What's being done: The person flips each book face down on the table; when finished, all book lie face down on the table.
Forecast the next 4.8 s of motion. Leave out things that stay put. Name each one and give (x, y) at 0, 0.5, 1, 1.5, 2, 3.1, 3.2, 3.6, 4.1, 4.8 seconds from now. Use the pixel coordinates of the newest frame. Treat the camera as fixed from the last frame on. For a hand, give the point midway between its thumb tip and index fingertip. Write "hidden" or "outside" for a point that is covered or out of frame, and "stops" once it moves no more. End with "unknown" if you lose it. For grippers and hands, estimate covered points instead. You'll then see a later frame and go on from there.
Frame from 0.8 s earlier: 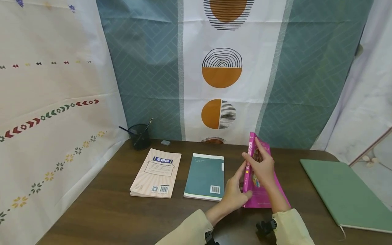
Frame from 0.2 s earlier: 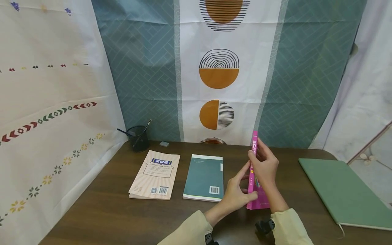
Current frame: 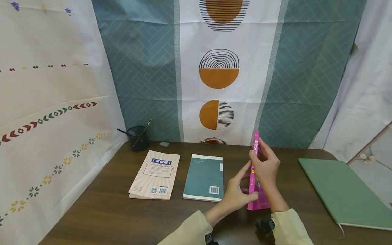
pink paperback book: (255, 174) (255, 171) (255, 169) (254, 165) (252, 164) (258, 164) (258, 164) (259, 166) (261, 170) (262, 175)
left hand: (254, 176) (257, 177) (257, 174) (247, 166) (241, 164) (238, 168) (238, 168) (238, 169) (239, 173) (242, 180)
right hand: (254, 144) (256, 142) (258, 140) (265, 136) (266, 135) (278, 136) (279, 136) (280, 140) (282, 145) (281, 150)

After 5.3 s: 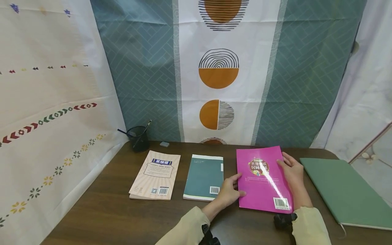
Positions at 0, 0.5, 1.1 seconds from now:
right hand: (280, 156) (280, 158) (279, 165)

